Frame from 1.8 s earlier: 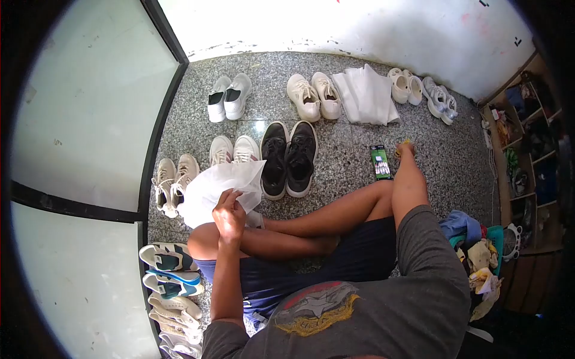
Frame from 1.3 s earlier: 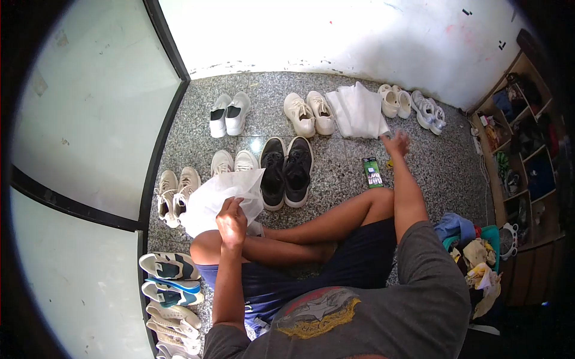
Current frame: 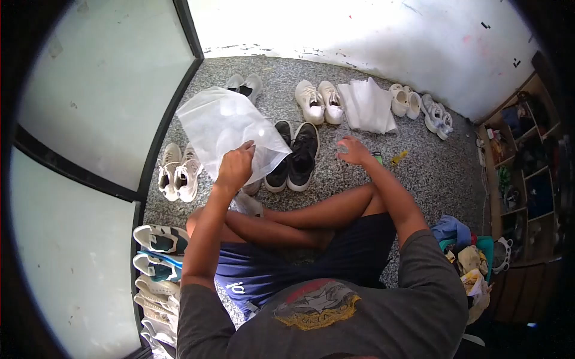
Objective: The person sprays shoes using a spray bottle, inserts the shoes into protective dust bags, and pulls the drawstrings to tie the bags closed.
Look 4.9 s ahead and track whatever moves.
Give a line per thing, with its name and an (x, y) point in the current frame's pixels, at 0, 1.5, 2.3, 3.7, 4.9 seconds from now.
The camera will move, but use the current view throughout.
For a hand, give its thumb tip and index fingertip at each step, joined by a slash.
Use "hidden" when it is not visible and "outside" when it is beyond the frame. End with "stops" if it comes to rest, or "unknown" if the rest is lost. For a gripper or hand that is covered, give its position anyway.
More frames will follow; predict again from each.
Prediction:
translucent white drawstring dust bag: (230, 130) (233, 142) (250, 172) (307, 154) (333, 131)
pair of cream lace-up sneakers: (320, 101) (316, 191) (316, 203) (322, 179) (345, 163)
left hand: (246, 159)/(251, 150) (246, 156)/(255, 137) (293, 199)/(307, 182) (312, 201)/(321, 178) (320, 186)/(314, 157)
right hand: (338, 156)/(339, 143) (371, 217)/(369, 191) (335, 235)/(340, 216) (323, 214)/(335, 203) (375, 196)/(372, 184)

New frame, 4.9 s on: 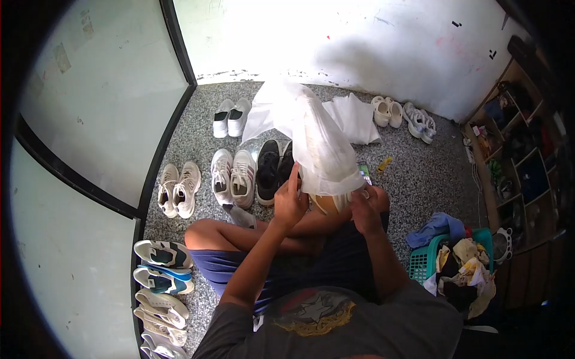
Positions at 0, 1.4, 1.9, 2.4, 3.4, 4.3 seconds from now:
translucent white drawstring dust bag: (310, 139) (309, 163) (294, 162) (287, 171) (301, 134) (344, 128)
pair of cream lace-up sneakers: (323, 166) (307, 160) (292, 153) (281, 150) (292, 131) (323, 127)
left hand: (304, 190)/(295, 163) (320, 233)/(304, 207) (313, 222)/(321, 211) (315, 231)/(304, 217) (287, 147)/(292, 145) (335, 131)/(341, 124)
right hand: (353, 192)/(350, 182) (320, 189)/(322, 178) (297, 193)/(299, 172) (290, 183)/(291, 167) (296, 154)/(294, 140) (382, 162)/(389, 161)

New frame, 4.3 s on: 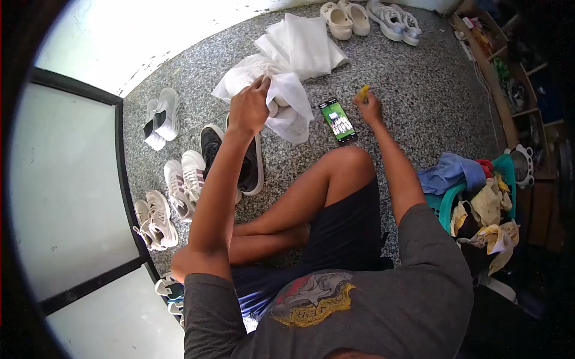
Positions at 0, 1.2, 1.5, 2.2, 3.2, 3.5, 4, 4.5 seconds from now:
small yellow spray bottle: (363, 92) (288, 99) (289, 90) hidden hidden (360, 98) (396, 120) (390, 130)
translucent white drawstring dust bag: (270, 92) (259, 93) (258, 83) (260, 86) (266, 82) (269, 96) stops
left hand: (262, 96)/(268, 81) (268, 87)/(263, 77) (268, 91)/(270, 78) (261, 94)/(274, 84) (271, 92)/(283, 78) (276, 137)/(285, 111) unknown
right hand: (357, 93)/(367, 88) (280, 80)/(287, 103) (274, 93)/(288, 92) (268, 89)/(276, 98) (282, 82)/(293, 89) (352, 98)/(349, 97) (379, 113)/(391, 107) (317, 122)/(314, 89)

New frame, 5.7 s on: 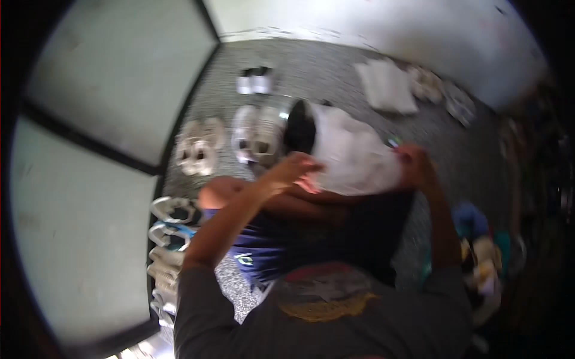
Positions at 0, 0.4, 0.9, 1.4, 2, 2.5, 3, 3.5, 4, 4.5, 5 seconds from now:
translucent white drawstring dust bag: (352, 153) (354, 157) (316, 134) (347, 168) (347, 185) (359, 182) (356, 176) (355, 176) (354, 182) (355, 179) (354, 172)
pair of cream lace-up sneakers: (347, 145) (349, 144) (345, 143) (342, 142) (335, 147) stops
left hand: (320, 164)/(320, 170) (332, 176)/(332, 180) (323, 197)/(326, 193) (321, 207)/(325, 209) (325, 238)/(321, 243) (418, 187)/(421, 175) (359, 219)/(356, 228) (352, 232)/(353, 233) (350, 235)/(353, 230) (346, 234)/(348, 234) (341, 230)/(346, 230)
right hand: (397, 161)/(397, 150) (401, 165)/(384, 143) (182, 311)/(180, 310) (364, 205)/(360, 161) (407, 215)/(404, 211) (425, 196)/(423, 190) (423, 197)/(426, 193) (358, 246)/(359, 242) (360, 242)/(355, 244) (348, 245)/(345, 246) (344, 235)/(342, 236)

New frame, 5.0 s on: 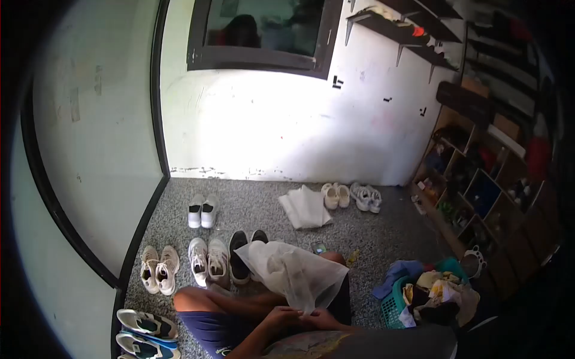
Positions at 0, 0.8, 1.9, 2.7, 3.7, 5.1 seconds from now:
translucent white drawstring dust bag: (294, 274) (295, 274) (296, 276) (298, 276) (297, 277) (285, 265)
left hand: (298, 312)/(302, 312) (299, 315)/(301, 316) (311, 318)/(311, 324) (312, 321)/(312, 326) (313, 317)/(317, 321) (307, 289)/(309, 293)
right hand: (302, 316)/(300, 319) (306, 321)/(305, 320) (308, 327)/(310, 330) (310, 330)/(310, 331) (308, 326)/(306, 329) (291, 345)/(290, 343)

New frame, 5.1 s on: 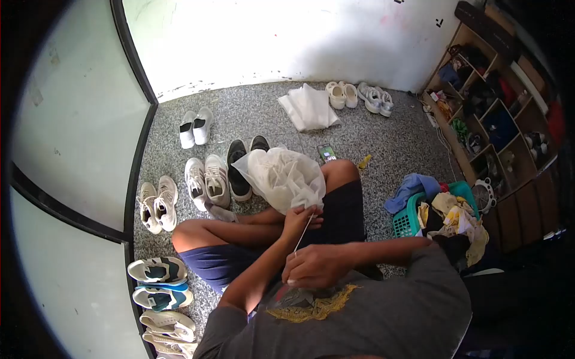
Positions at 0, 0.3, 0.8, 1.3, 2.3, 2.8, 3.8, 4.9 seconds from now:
translucent white drawstring dust bag: (286, 178) (286, 183) (279, 181) (277, 180) (289, 169) (288, 163) (266, 199) (285, 174)
pair of cream lace-up sneakers: (279, 173) (280, 175) (272, 171) (270, 170) (285, 159) (283, 153) (265, 195) (281, 164)
left hand: (314, 205)/(318, 209) (318, 227)/(319, 227) (296, 250)/(299, 250) (283, 268)/(289, 258) (279, 275)/(296, 255) (277, 271)/(292, 253) (300, 246)/(301, 238) (298, 220)/(298, 215)
right hand: (297, 287)/(296, 284) (379, 51)/(370, 46) (294, 82)/(279, 83) (315, 90)/(307, 94) (342, 33)/(351, 40) (325, 35)/(332, 45) (263, 238)/(272, 242) (314, 207)/(308, 213)

